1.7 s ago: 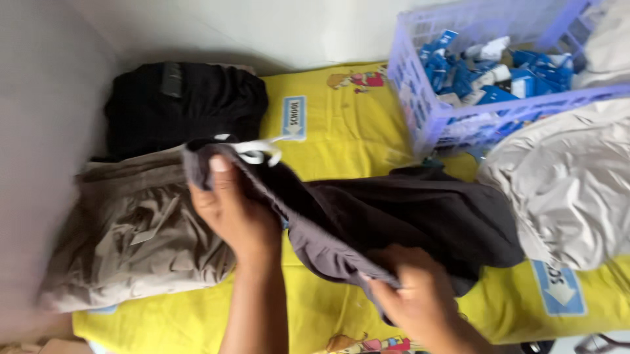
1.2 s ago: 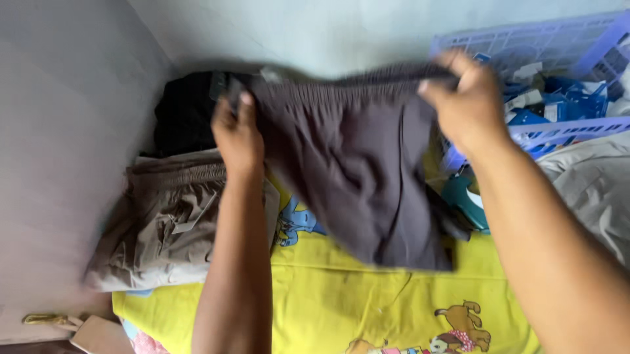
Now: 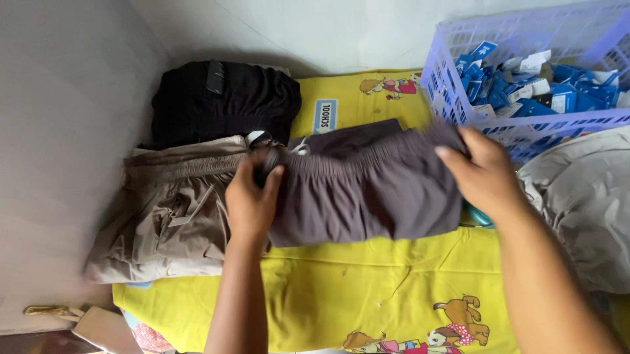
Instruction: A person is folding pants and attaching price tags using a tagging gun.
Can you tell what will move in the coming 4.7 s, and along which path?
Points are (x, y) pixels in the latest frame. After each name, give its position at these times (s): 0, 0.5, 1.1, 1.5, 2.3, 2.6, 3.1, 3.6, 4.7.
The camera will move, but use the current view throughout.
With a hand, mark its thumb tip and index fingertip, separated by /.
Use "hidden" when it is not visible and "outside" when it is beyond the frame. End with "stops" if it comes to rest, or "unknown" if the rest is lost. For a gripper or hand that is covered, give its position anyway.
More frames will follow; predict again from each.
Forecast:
dark gray shorts: (362, 185) (357, 178) (347, 185) (350, 179) (358, 173) (360, 173) (363, 173) (365, 169) (369, 178)
left hand: (279, 175)/(267, 162) (347, 214)/(342, 197) (296, 178)/(286, 162) (286, 149)/(283, 136) (356, 198)/(344, 194) (336, 199)/(338, 189) (344, 201)/(335, 185) (351, 203)/(347, 195) (352, 199)/(353, 198)
right hand: (442, 155)/(442, 149) (367, 230)/(364, 204) (381, 184)/(368, 169) (403, 138)/(404, 138) (364, 191)/(363, 172) (366, 192)/(363, 172) (348, 197)/(349, 190) (354, 195)/(354, 193) (475, 92)/(479, 93)

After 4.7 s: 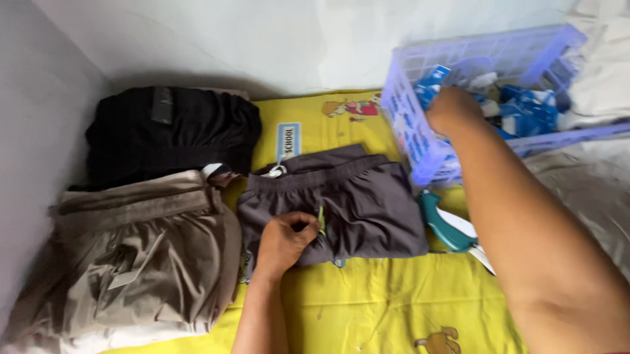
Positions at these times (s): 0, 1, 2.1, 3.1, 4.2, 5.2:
teal tagging gun: (448, 224) (448, 224) (448, 224) (448, 224) (437, 220) (348, 245)
left hand: (319, 231)/(320, 229) (321, 227)/(320, 233) (305, 221)/(309, 228) (307, 223)/(313, 229) (312, 228)/(309, 228) (312, 228)/(310, 222)
right hand: (432, 114)/(435, 115) (445, 129)/(428, 119) (357, 220)/(355, 220) (319, 227)/(317, 220) (435, 247)/(447, 213) (364, 252)/(348, 231)

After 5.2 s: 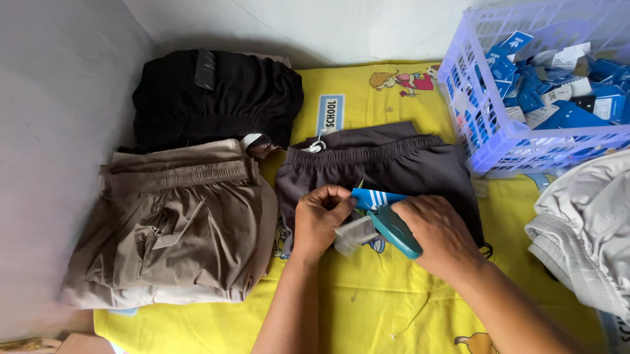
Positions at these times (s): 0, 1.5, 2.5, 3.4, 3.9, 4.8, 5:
teal tagging gun: (394, 229) (380, 228) (384, 222) (396, 229) (403, 222) (404, 219) (408, 217)
left hand: (354, 207)/(353, 201) (358, 211)/(357, 204) (354, 204)/(360, 198) (367, 215)/(368, 205) (367, 214)/(368, 203) (368, 218)/(364, 202) (372, 222)/(369, 207)
right hand: (408, 238)/(393, 215) (393, 234)/(382, 213) (390, 228)/(386, 207) (376, 230)/(380, 218) (384, 227)/(384, 224) (384, 230)/(388, 236) (388, 237)/(389, 238)

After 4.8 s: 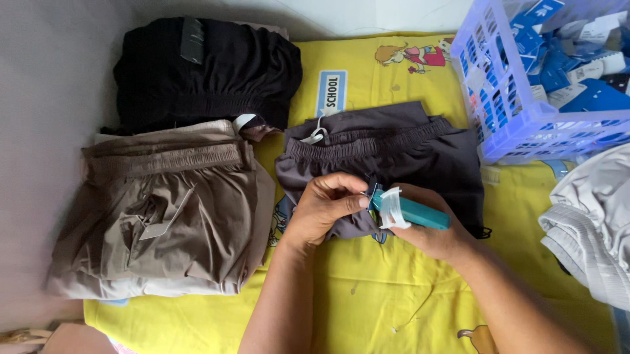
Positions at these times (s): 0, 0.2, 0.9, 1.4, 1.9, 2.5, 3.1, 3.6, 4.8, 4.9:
dark gray shorts: (381, 167) (380, 167) (379, 168) (379, 168) (381, 166) (387, 181) (390, 184) (380, 190) (168, 173) (148, 189)
blue tag with white stripes: (372, 192) (376, 197) (376, 192) (377, 191) (371, 190) (385, 192) (385, 192) (411, 197) (197, 201) (177, 208)
teal tagging gun: (411, 210) (414, 208) (412, 210) (411, 214) (414, 205) (551, 210) (600, 215) (570, 217) stops
left hand: (371, 208)/(367, 191) (375, 213)/(372, 197) (378, 213)/(376, 196) (378, 213)/(377, 194) (376, 216)/(367, 183) (320, 174)/(319, 166) (312, 174)/(302, 173) (294, 170)/(300, 161) (42, 137)/(45, 115) (48, 165)/(29, 156)
right hand: (388, 221)/(392, 228) (391, 229)/(393, 230) (387, 227)/(398, 231) (386, 220)/(380, 222) (390, 227)/(390, 218) (519, 218)/(513, 202) (560, 212)/outside (545, 177)/(559, 165) (274, 197)/(282, 163) (239, 221)/(269, 214)

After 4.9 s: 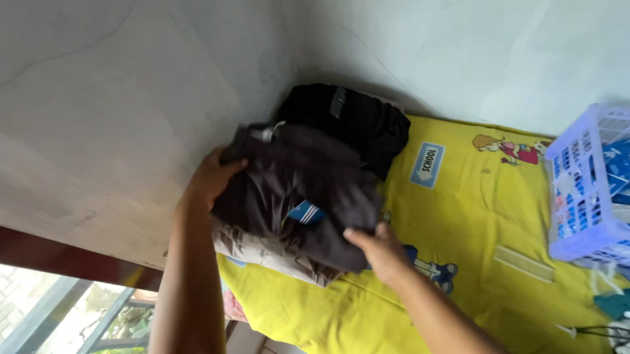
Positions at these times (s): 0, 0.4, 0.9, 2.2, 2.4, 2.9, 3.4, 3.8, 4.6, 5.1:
blue tag with white stripes: (308, 212) (284, 219) stops
teal tagging gun: (615, 306) (615, 306) (615, 306) outside outside (493, 243) stops
light beige pants: outside outside outside outside outside outside outside outside (450, 316) (465, 301)
left hand: (255, 164)/(240, 154) (274, 206)/(266, 180) (292, 189)/(268, 166) (483, 293)/(484, 275) (477, 292)/(472, 274) (472, 234)/(453, 224) outside/(548, 282) outside (378, 220)/(382, 221) (412, 299)/(418, 293)
right hand: (345, 235)/(363, 238) (321, 219)/(327, 184) (305, 229)/(314, 197) outside (625, 335)/outside (592, 322)/outside outside outside outside/(565, 352) (545, 319)/(553, 311)

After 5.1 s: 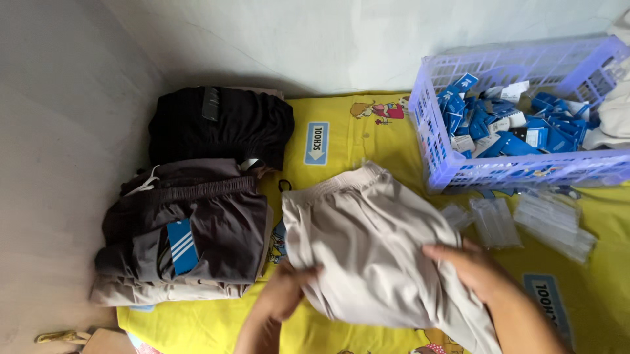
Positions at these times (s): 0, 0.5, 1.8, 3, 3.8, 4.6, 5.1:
teal tagging gun: (378, 200) (378, 200) (378, 200) (397, 159) (406, 216) (391, 232) (391, 232)
light beige pants: (379, 256) (352, 127) (332, 262) (340, 262) (332, 258) (337, 258) (327, 265)
left hand: (323, 277)/(327, 269) (233, 146)/(230, 114) (291, 267)/(279, 255) (328, 268)/(326, 266) (335, 263)/(332, 264) (335, 264)/(336, 263) (326, 270)/(333, 270)
right hand: (422, 252)/(432, 241) (466, 153)/(456, 108) (410, 210)/(406, 203) (391, 173)/(412, 155) (416, 212)/(409, 189) (450, 186)/(445, 182) (478, 153)/(472, 154)

